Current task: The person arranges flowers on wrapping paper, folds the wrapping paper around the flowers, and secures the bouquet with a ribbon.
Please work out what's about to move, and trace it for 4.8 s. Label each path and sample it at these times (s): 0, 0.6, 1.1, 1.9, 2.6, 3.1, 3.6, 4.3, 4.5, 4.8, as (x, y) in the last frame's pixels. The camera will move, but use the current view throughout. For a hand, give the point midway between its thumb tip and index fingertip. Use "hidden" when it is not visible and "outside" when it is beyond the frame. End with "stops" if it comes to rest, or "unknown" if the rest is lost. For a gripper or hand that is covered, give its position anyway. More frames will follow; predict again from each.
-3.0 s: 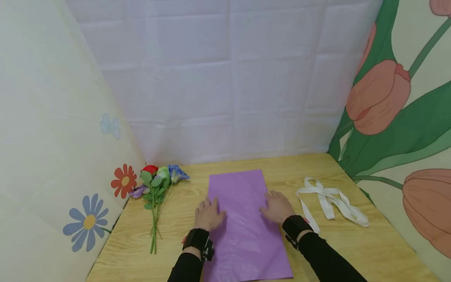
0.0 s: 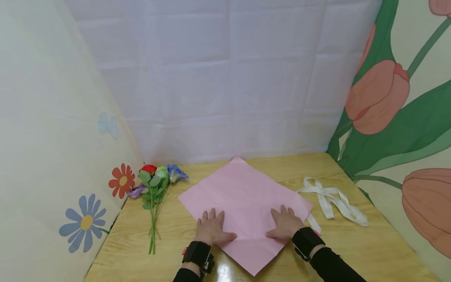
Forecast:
red rose: (148, 172) (148, 172) (148, 172) (144, 168) (223, 152) (234, 163) (240, 162) stops
blue flower: (175, 174) (175, 174) (175, 174) (175, 174) (175, 174) (175, 174) (175, 174) (175, 176) (172, 171) (187, 153)
left hand: (223, 226) (214, 219) (168, 209) (146, 222) (218, 202) (231, 209) (191, 203) (151, 219) (156, 217) (181, 199)
right hand: (264, 225) (262, 227) (262, 227) (262, 227) (258, 232) stops

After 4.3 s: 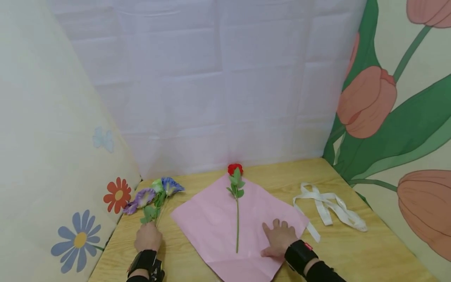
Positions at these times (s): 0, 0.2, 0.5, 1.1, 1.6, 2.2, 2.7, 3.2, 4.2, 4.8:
blue flower: (171, 186) (167, 181) (182, 163) (223, 177) stops
pale green rose: (158, 186) (158, 186) (158, 186) (158, 186) (158, 186) (158, 186) (159, 187) (169, 176) (244, 171) (248, 175)
left hand: (147, 233) (152, 230) (177, 210) (225, 218) (222, 216) (155, 218) (151, 232) (158, 215) (232, 215) (233, 218)

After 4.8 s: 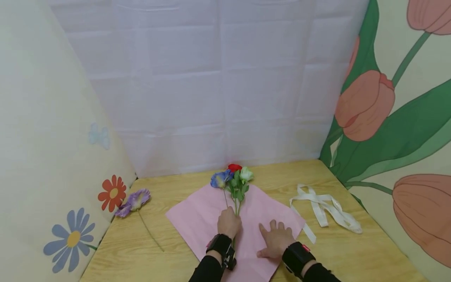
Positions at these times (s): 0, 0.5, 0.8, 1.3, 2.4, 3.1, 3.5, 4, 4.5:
purple flower: (136, 201) (136, 201) (136, 201) (140, 201) (228, 169) (228, 177) stops
left hand: (229, 218) (205, 195) (161, 205) (141, 232) (222, 200) (222, 212) (206, 219) (220, 266) (215, 257)
right hand: (253, 243) (253, 243) (253, 243) (253, 242) (252, 243) (253, 243) (253, 242) (253, 242) (255, 262)

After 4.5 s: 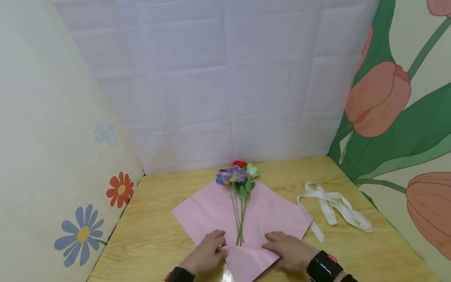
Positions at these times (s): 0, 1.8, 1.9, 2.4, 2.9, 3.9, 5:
right hand: (261, 260) (236, 257) (238, 257) (258, 255) (244, 258) stops

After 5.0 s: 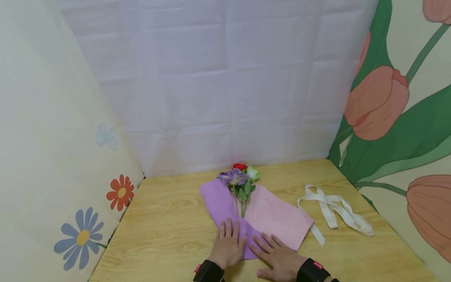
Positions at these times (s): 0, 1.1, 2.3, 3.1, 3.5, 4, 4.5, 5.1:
pink and purple wrapping paper: (252, 221) (252, 221) hidden (251, 221) (247, 220) (233, 214) stops
right hand: (247, 261) (234, 259) (233, 261) (289, 260) (277, 232) (236, 224) (224, 247) (239, 228)

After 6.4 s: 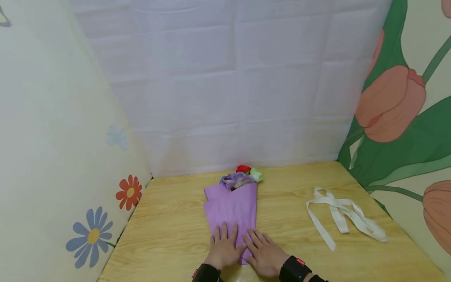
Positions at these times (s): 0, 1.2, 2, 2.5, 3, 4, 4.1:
pink and purple wrapping paper: (233, 217) (178, 219) stops
red rose: (243, 169) (196, 172) stops
pale green rose: (256, 175) (208, 177) stops
purple flower: (237, 180) (185, 184) stops
white ribbon: (345, 212) (345, 212) (345, 212) (320, 214) (276, 235) (252, 239) (252, 240)
left hand: (234, 236) (177, 240) (217, 245) (220, 249) (252, 229) (206, 221) (205, 224)
right hand: (238, 249) (262, 246) (327, 213) (315, 223) (263, 228) (291, 213) (294, 214)

